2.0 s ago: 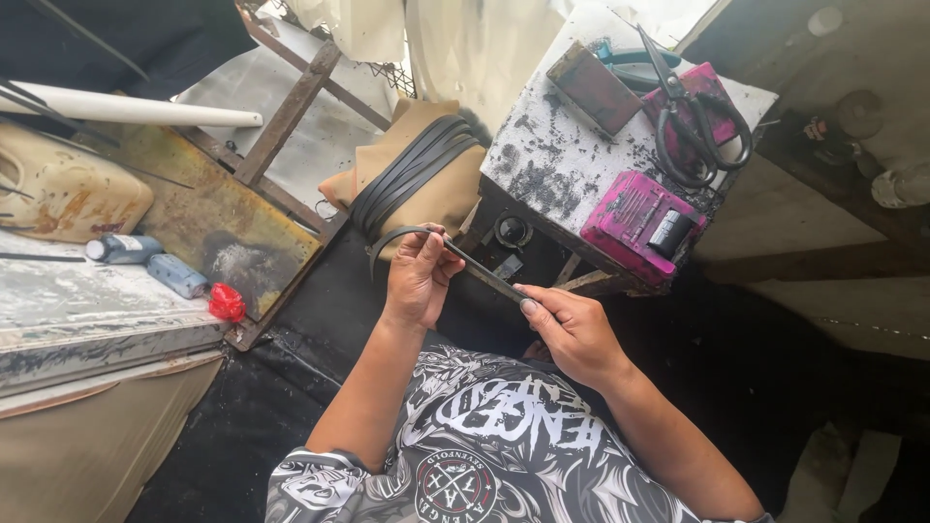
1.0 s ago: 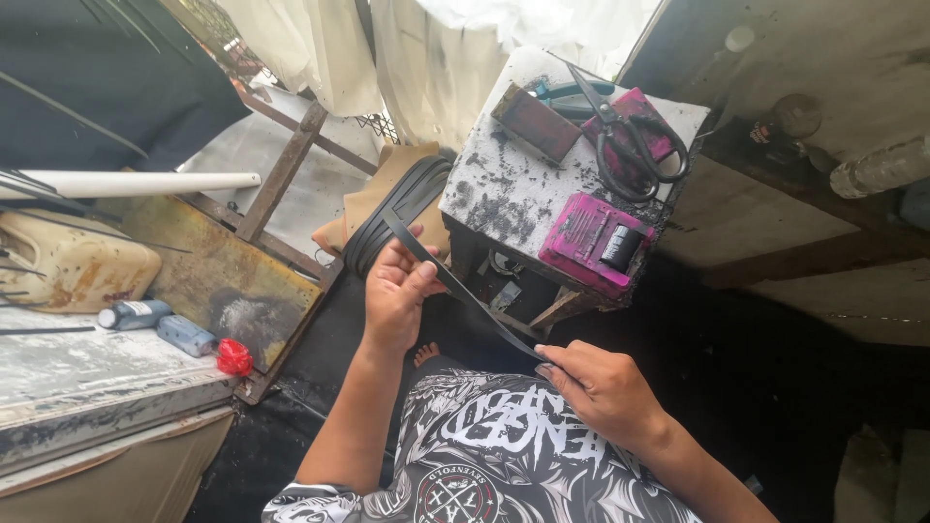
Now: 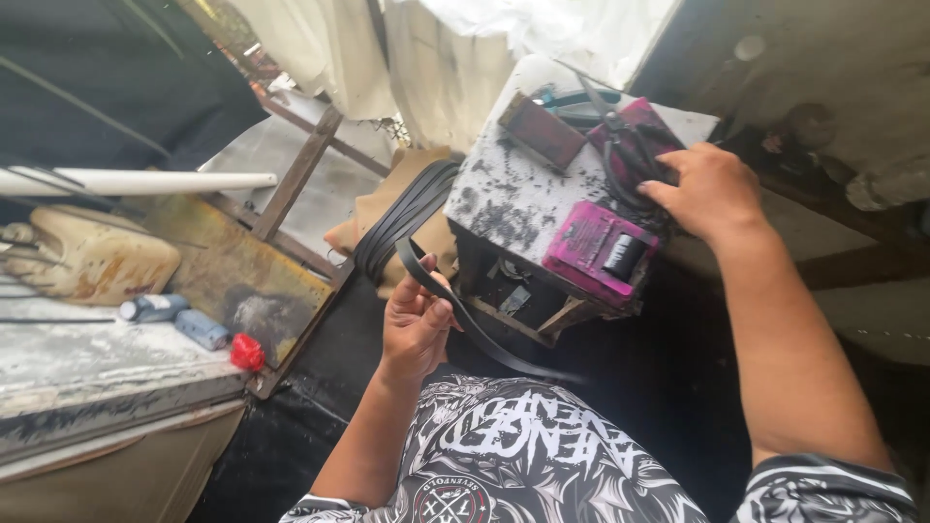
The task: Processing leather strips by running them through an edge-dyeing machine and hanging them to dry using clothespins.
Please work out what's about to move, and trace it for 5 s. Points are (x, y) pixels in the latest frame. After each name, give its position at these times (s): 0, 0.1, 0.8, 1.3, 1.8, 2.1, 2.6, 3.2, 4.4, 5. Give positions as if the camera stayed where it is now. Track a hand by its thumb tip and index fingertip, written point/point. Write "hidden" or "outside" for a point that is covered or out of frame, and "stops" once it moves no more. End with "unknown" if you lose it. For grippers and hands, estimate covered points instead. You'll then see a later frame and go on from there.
black leather strip: (452, 301) (451, 303) (469, 299) (498, 303) (486, 301) (482, 297) (477, 297) (480, 297) (448, 288) (492, 294)
large black scissors: (623, 142) (621, 136) (592, 326) (597, 350) (581, 351) (580, 349) (570, 345) (569, 344) (642, 139) (642, 139)
left hand: (446, 306)/(430, 259) (442, 306)/(428, 260) (471, 311)/(453, 264) (508, 323)/(496, 276) (500, 321)/(488, 278) (497, 318)/(487, 277) (494, 317)/(482, 276) (494, 315)/(483, 273) (431, 272)/(416, 227) (476, 303)/(466, 253)
right hand: (645, 188)/(660, 162) (647, 185)/(660, 162) (611, 343)/(625, 344) (580, 380)/(619, 359) (570, 383)/(609, 370) (585, 362)/(610, 373) (563, 368)/(602, 365) (569, 364)/(601, 362) (608, 224)/(601, 220) (537, 335)/(543, 344)

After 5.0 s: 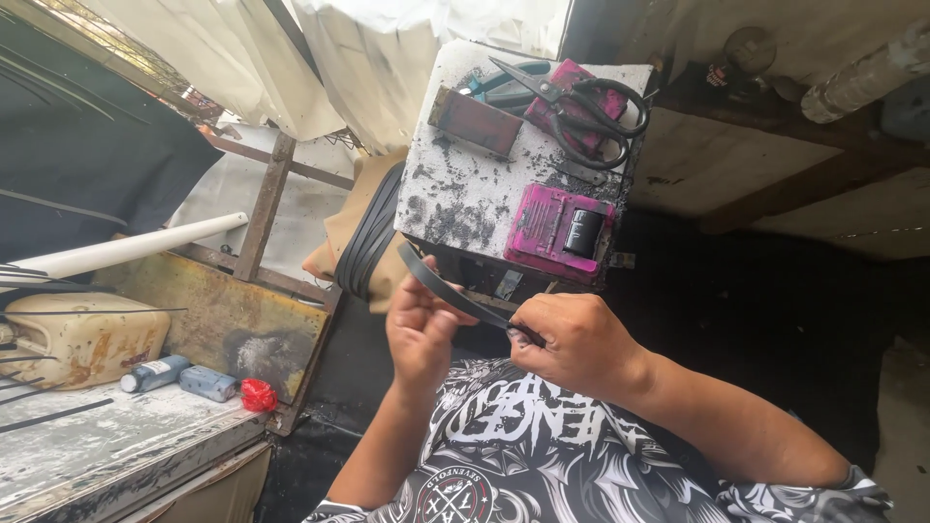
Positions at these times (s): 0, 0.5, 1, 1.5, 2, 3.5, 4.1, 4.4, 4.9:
black leather strip: (458, 299) (447, 297) (439, 303) (431, 310) (433, 312) (435, 298) (417, 299) (411, 297) (409, 298)
large black scissors: (570, 108) (562, 103) (566, 101) (559, 297) (545, 332) (612, 133) (573, 106) stops
left hand: (444, 312)/(424, 262) (444, 309)/(411, 257) (441, 316)/(403, 261) (437, 321)/(393, 273) (450, 325)/(406, 277) (429, 302)/(389, 252) (403, 294)/(364, 250) (392, 292)/(351, 249) (372, 287)/(334, 248)
right hand: (512, 331)/(520, 339) (601, 149)/(607, 137) (610, 140)/(615, 112) (582, 304)/(603, 296) (560, 340)/(586, 342) (626, 177)/(638, 138) (582, 133)/(601, 107) (585, 136)/(601, 105) (556, 346)/(541, 329)

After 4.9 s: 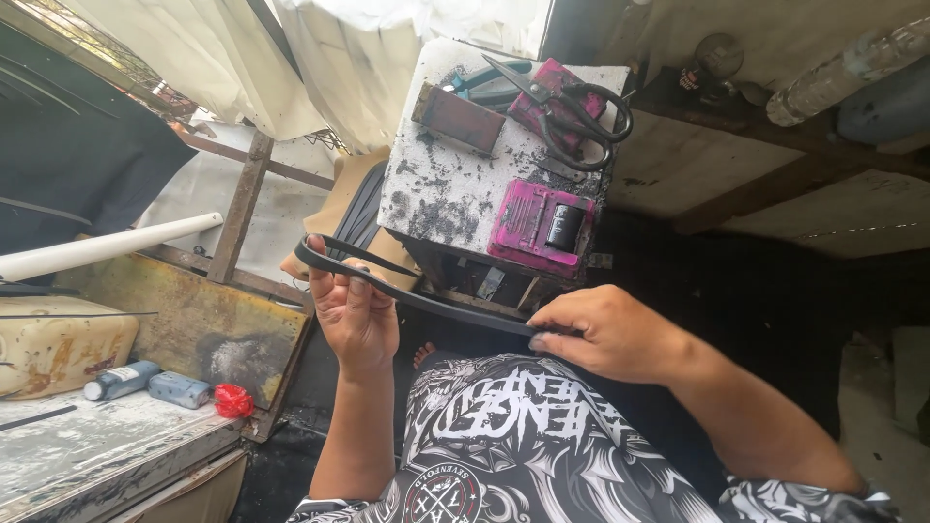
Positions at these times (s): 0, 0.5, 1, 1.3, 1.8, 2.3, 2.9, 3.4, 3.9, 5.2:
black leather strip: (394, 292) (455, 296) (422, 294) (409, 295) (413, 303) (420, 297) (397, 290) (373, 314) (389, 327) (397, 326)
large black scissors: (558, 106) (558, 106) (552, 105) (556, 95) (554, 309) (589, 141) (558, 90) stops
reddish-brown sanding block: (459, 119) (459, 119) (459, 119) (459, 119) (459, 119) (459, 119) (459, 119) (450, 108) (467, 259) (496, 257)
left hand: (356, 282)/(317, 242) (480, 316)/(453, 271) (429, 302)/(398, 267) (424, 303)/(391, 271) (438, 311)/(403, 279) (437, 307)/(401, 269) (413, 299)/(375, 266) (408, 300)/(390, 300) (433, 300)/(419, 306) (445, 310)/(429, 320)
right hand: (541, 337)/(527, 321) (521, 319)/(518, 318) (588, 144)/(596, 114) (594, 149)/(613, 123) (585, 295)/(626, 317) (599, 186)/(625, 151) (558, 119)/(567, 91) (474, 158)/(478, 107) (497, 297)/(492, 258) (510, 313)/(510, 272)

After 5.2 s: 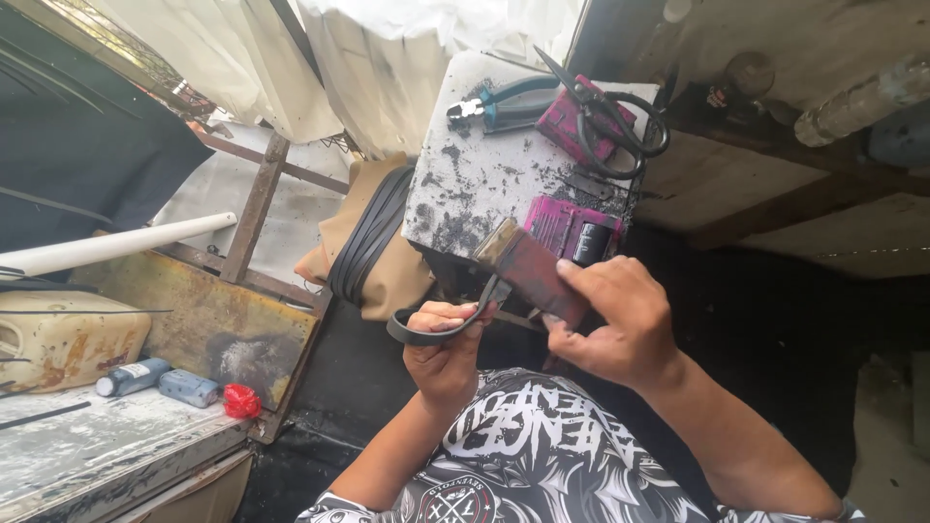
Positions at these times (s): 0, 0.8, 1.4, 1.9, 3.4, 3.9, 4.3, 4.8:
black leather strip: (426, 338) (422, 335) (413, 328) (408, 333) (446, 253) (483, 193) (535, 222) (538, 226)
reddish-brown sanding block: (533, 273) (515, 305) (498, 325) (489, 332) (521, 161) stops
left hand: (474, 323)/(458, 333) (474, 321)/(456, 330) (473, 317)/(452, 325) (479, 309)/(466, 322) (420, 258)/(430, 226) (476, 207)/(469, 166) (528, 221)/(528, 212) (519, 220)/(521, 215)
right hand: (543, 330)/(546, 289) (546, 328)/(547, 285) (532, 349)/(530, 303) (526, 357)/(523, 310) (547, 246)/(545, 246) (578, 196)/(569, 199) (596, 231)/(585, 228) (583, 243)/(581, 246)

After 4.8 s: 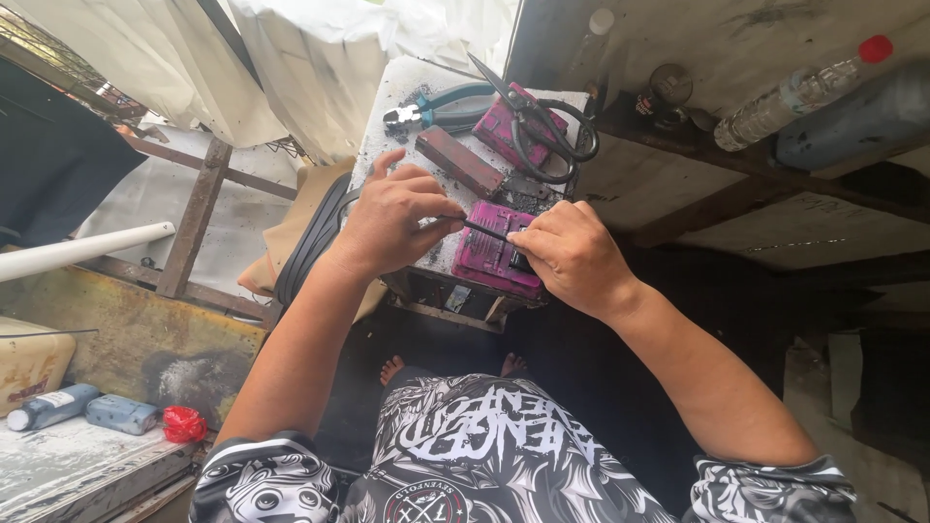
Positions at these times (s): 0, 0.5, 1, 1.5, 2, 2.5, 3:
black leather strip: (477, 227) (480, 229) (510, 239) (526, 243) (536, 248) (546, 253) (557, 257)
left hand: (458, 221)/(459, 216) (463, 224)/(463, 224) (496, 235)/(497, 233) (509, 243)/(512, 239) stops
right hand: (520, 242)/(517, 246) (523, 242)/(520, 246) (560, 251)/(555, 255) (585, 256)/(578, 263) (617, 268)/(615, 274) (671, 288)/(672, 294) (730, 307)/(726, 310)

